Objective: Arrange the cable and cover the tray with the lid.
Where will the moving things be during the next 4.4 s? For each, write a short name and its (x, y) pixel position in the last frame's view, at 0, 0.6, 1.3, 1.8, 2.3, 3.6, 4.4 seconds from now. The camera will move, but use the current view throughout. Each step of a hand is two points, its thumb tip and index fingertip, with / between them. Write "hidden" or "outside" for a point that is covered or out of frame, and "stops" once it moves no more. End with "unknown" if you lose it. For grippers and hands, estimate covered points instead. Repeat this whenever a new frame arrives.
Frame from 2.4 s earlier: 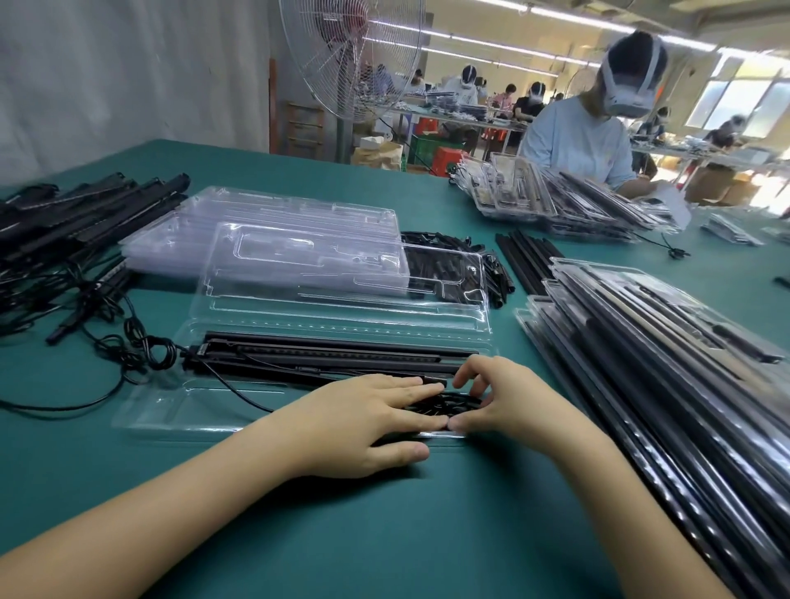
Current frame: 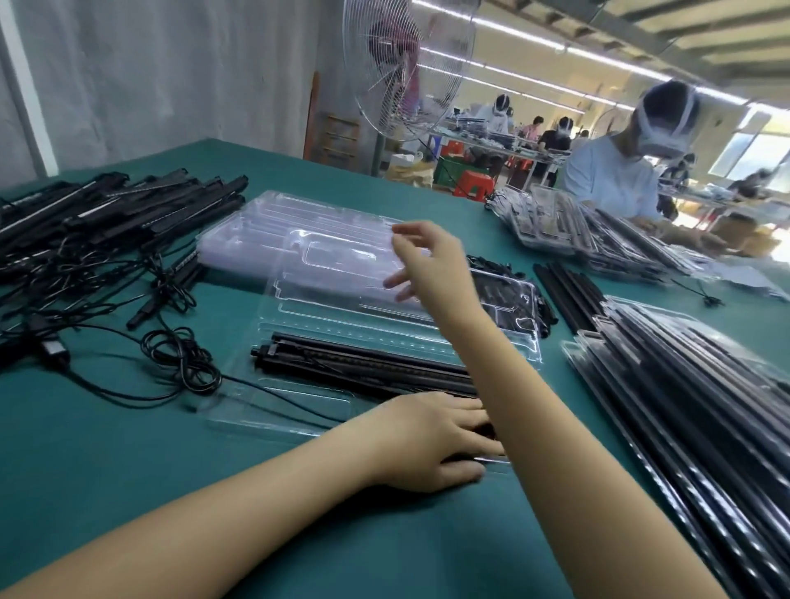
clear clamshell tray with black parts: (377, 364) (399, 368) (394, 370) (394, 364) (388, 365) (382, 370) (384, 376)
coiled black cable: hidden (498, 424) (491, 421) (493, 421) (491, 422) hidden (479, 419)
left hand: (485, 461)/(503, 447) (464, 434)/(501, 429) (457, 432)/(495, 428) (458, 433)/(496, 427) (457, 434)/(496, 429) (452, 450)/(476, 404) (414, 387)/(425, 344)
right hand: (398, 239)/(395, 232) (595, 280)/(561, 316) (553, 346)/(550, 345) (567, 316)/(553, 322) (606, 289)/(551, 343) (484, 410)/(510, 383) (528, 394)/(543, 391)

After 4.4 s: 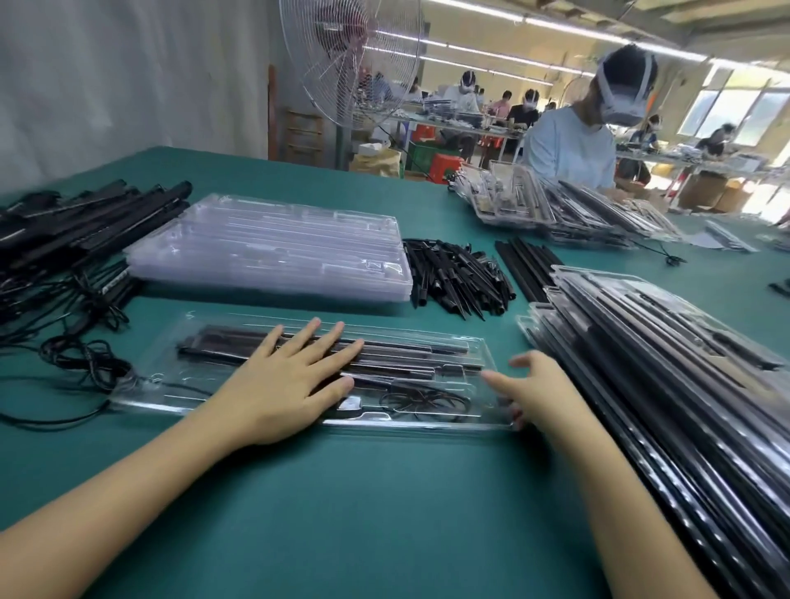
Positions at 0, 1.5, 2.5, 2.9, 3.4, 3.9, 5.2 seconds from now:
clear clamshell tray with black parts: (327, 371) (292, 349) (404, 336) (399, 327) (395, 305) (388, 311) (391, 311)
coiled black cable: (432, 401) (407, 378) (496, 345) (503, 352) (492, 345) (491, 352) (483, 349)
left hand: (351, 378)/(363, 333) (318, 353)/(331, 304) (358, 374)/(379, 354) (400, 409)/(403, 422) (405, 308)/(407, 316) (406, 324)/(398, 325) (398, 325)/(392, 324)
right hand: (477, 371)/(494, 367) (470, 385)/(464, 374) (391, 340)/(400, 338) (396, 339)/(411, 346) (391, 309)/(398, 315) (389, 327)/(396, 330) (377, 325)/(384, 323)

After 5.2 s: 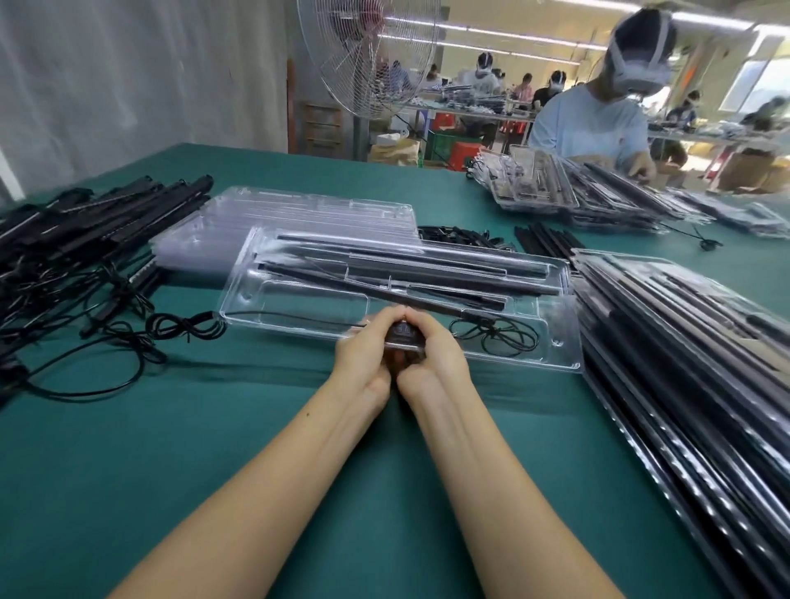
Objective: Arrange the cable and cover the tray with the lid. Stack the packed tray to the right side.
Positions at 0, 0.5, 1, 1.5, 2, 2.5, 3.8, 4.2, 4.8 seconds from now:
clear clamshell tray with black parts: (401, 296) (383, 290) (366, 298) (389, 294) (428, 281) (402, 292) hidden outside (684, 328)
coiled black cable: (496, 335) (475, 321) (459, 322) (480, 314) (527, 303) (528, 217) hidden hidden hidden
left hand: (409, 310)/(402, 309) (371, 301)/(374, 303) (323, 289)/(367, 328) (260, 294)/(299, 300) (359, 317)/(379, 365) (379, 274)/(349, 289) unknown
right hand: (388, 310)/(394, 309) (395, 296)/(400, 306) (508, 340)/(520, 326) (526, 314)/(524, 313) (452, 294)/(459, 294) (474, 249)/(462, 250) unknown

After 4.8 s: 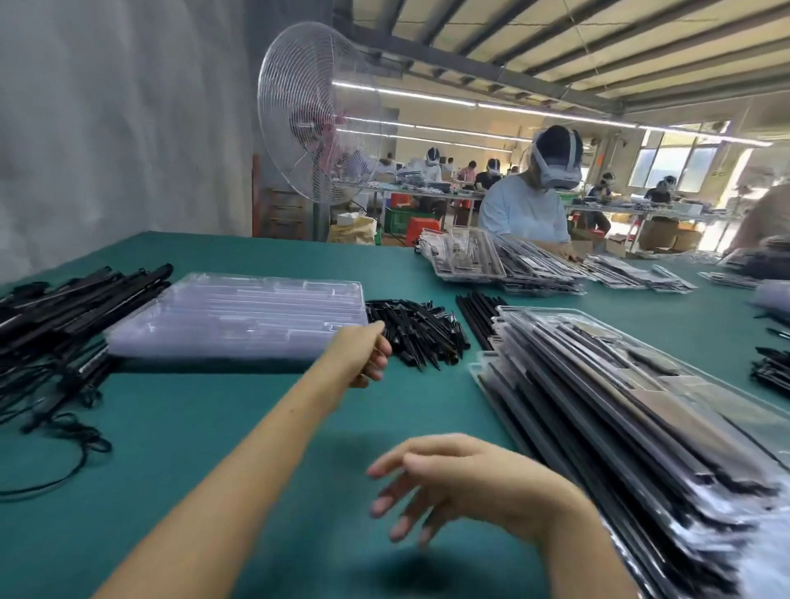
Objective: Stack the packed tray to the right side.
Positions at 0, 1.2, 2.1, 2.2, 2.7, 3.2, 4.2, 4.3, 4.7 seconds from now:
left hand: (379, 327)/(384, 352) (302, 336)/(304, 342) (298, 327)/(294, 341) (297, 328)/(293, 343) (305, 332)/(302, 341) (305, 337)/(324, 348) (310, 337)/(322, 345) (307, 334)/(318, 346) (319, 336)/(320, 342)
right hand: (393, 462)/(371, 474) (359, 337)/(357, 336) (333, 367)/(332, 358) (335, 373)/(333, 361) (327, 383)/(330, 363) (334, 378)/(330, 354) (334, 375)/(330, 357) (335, 374)/(331, 358) (336, 366)/(328, 347)

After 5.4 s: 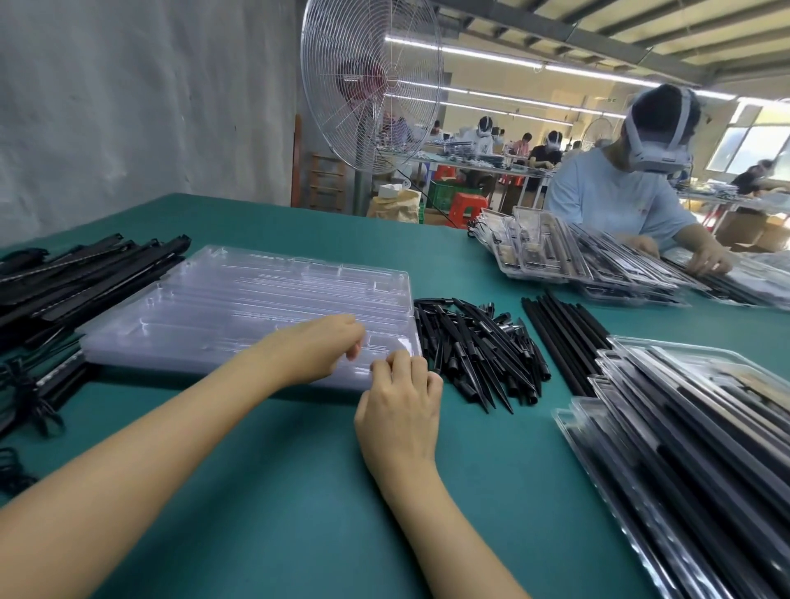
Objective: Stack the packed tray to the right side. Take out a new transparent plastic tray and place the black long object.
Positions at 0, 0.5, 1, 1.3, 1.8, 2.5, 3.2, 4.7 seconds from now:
empty clear clamshell tray: (265, 305) (268, 304) (265, 289) (249, 255) (142, 118) (255, 457) (315, 408) (321, 540)
long black rod: hidden hidden hidden hidden hidden hidden (546, 331) (357, 473)
left hand: (327, 342)/(352, 354) (367, 363)/(359, 356) (371, 316)/(355, 319) (362, 225)/(347, 236) outside (416, 595)/outside (431, 490)/(458, 476) (255, 473)/(240, 494)
right hand: (374, 407)/(374, 393) (361, 415)/(367, 386) (359, 381)/(372, 361) (348, 428)/(366, 403) (354, 382)/(373, 366) (509, 411)/(501, 412) (556, 363)/(550, 357) (444, 476)/(449, 461)

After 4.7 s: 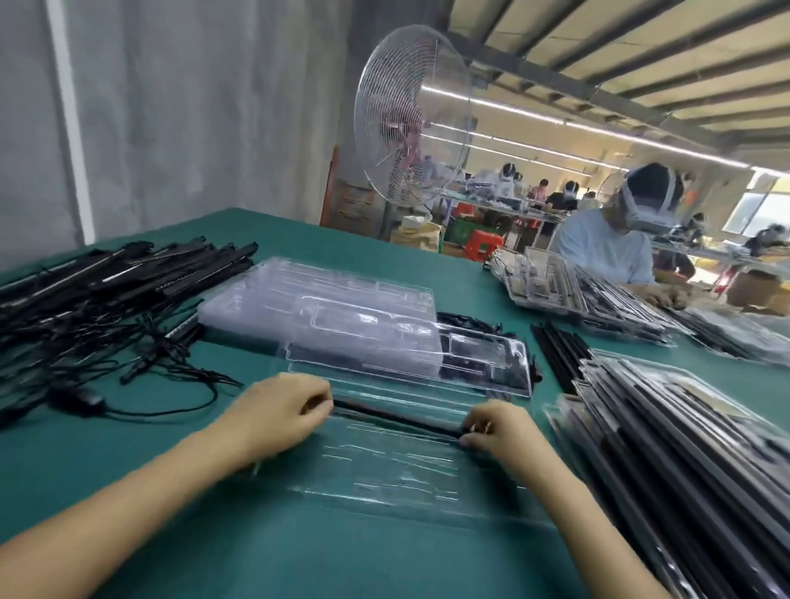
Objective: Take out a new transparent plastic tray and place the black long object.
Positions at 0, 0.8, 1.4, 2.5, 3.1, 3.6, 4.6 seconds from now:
long black rod: (395, 420) (399, 422) (387, 421) (380, 434) (385, 420) (375, 422) (391, 372)
left hand: (329, 406)/(317, 418) (311, 395)/(321, 398) (295, 401)/(295, 397) (293, 414)/(291, 410) (291, 395)/(299, 395) (291, 385)/(294, 385) (281, 388)/(293, 389)
right hand: (456, 433)/(460, 425) (497, 431)/(488, 424) (479, 438)/(478, 439) (464, 449)/(477, 456) (483, 432)/(481, 434) (465, 429)/(468, 428) (551, 378)/(528, 365)

